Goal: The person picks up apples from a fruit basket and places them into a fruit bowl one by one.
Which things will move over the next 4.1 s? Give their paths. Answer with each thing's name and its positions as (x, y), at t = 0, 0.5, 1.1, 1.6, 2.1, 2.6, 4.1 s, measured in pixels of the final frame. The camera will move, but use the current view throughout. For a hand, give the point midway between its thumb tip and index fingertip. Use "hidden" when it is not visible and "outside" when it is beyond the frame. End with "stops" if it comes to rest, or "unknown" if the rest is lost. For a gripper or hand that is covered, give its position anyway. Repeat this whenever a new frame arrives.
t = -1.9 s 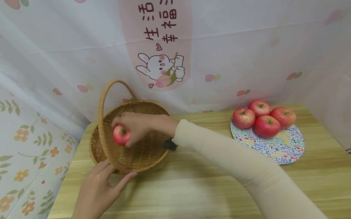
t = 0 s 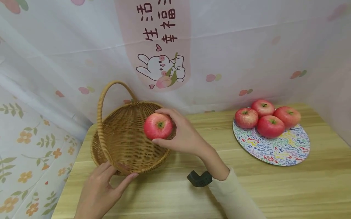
red apple: (159, 127) (168, 121) (187, 116) (205, 116) (225, 123) (245, 125) (304, 128)
right hand: (156, 127) (166, 121) (186, 115) (204, 115) (225, 122) (246, 122) (307, 122)

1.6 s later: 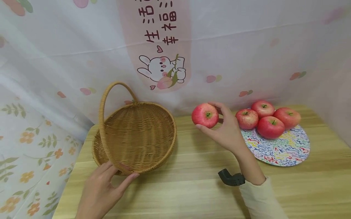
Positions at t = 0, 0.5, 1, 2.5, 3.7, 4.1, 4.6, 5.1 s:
red apple: (205, 116) (225, 124) (245, 125) (304, 129) (299, 137) stops
right hand: (205, 115) (226, 122) (247, 123) (307, 123) (303, 132) stops

